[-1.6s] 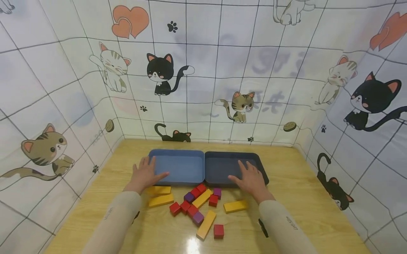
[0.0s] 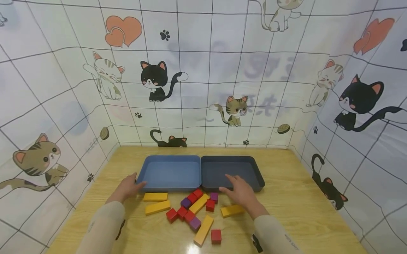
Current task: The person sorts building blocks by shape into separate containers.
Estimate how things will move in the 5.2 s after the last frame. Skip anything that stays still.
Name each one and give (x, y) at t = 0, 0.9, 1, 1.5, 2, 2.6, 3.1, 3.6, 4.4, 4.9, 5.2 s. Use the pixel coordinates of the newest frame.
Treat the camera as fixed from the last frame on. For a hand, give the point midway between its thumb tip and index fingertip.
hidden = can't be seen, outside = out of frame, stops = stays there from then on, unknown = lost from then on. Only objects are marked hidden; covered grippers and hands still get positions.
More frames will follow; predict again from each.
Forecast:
light blue tray: (170, 173) (171, 173) (172, 173) (178, 172) (184, 173) (188, 173) stops
dark gray tray: (231, 173) (232, 173) (233, 172) (239, 171) (245, 172) (249, 172) stops
red cube: (216, 236) (216, 236) (216, 236) (216, 236) (216, 236) (216, 236) (214, 232) (207, 200) (196, 176) (188, 173) (178, 176)
left hand: (142, 179) (142, 179) (143, 179) (151, 179) (156, 180) (160, 179) stops
right hand: (225, 182) (218, 189) (218, 190) (220, 203) (219, 229) (220, 238) (216, 232) (209, 200) (198, 176) (190, 173) (180, 175)

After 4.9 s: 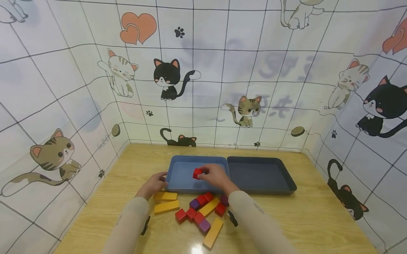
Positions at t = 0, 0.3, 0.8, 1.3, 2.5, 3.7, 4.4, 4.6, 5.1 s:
red cube: (198, 174) (188, 176) (181, 178) (178, 179) (173, 183) stops
right hand: (200, 174) (190, 176) (183, 178) (181, 178) (189, 175) (217, 173) (225, 184) (226, 188) (228, 198)

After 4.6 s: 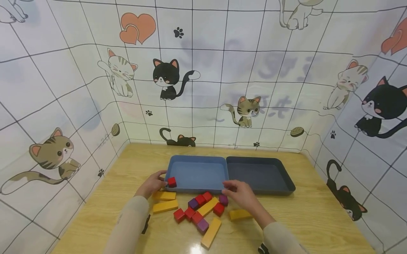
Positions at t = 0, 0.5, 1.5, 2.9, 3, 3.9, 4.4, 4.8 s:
red cube: (219, 210) (219, 210) (218, 210) (220, 201) (220, 200) (219, 187) (211, 177) (202, 178)
right hand: (225, 188) (226, 198) (222, 209) (222, 202) (222, 201) (222, 187) (213, 177) (205, 178)

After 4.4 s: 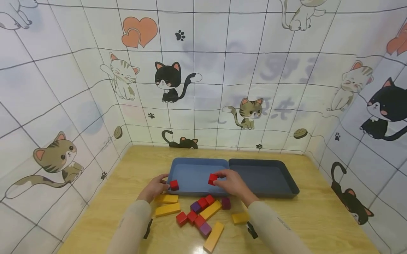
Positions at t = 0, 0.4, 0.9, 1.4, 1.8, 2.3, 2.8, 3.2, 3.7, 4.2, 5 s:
red cube: (213, 179) (205, 180) (195, 182) (193, 186) stops
right hand: (216, 179) (208, 180) (197, 182) (202, 178) (210, 176) (220, 178) (225, 183) (228, 190) (231, 199) (230, 202) (230, 205)

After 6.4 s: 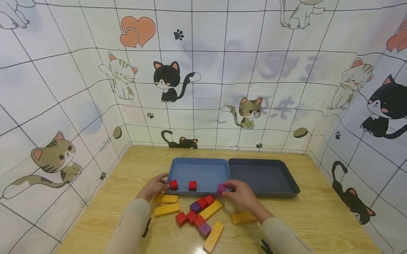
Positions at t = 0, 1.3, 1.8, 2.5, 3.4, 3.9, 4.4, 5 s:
purple cube: (221, 189) (206, 182) (201, 184) stops
right hand: (225, 190) (209, 182) (204, 183) (206, 183) (213, 189) (212, 201) (207, 220) (207, 228)

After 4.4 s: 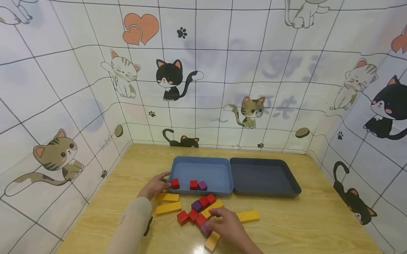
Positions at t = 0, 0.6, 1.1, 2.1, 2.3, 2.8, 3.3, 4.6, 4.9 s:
purple cube: (206, 229) (207, 225) (210, 223) (218, 199) (219, 190) (217, 181) (213, 184) stops
right hand: (209, 219) (209, 227) (210, 225) (218, 199) (219, 191) (219, 180) (215, 174) (234, 179) (235, 180)

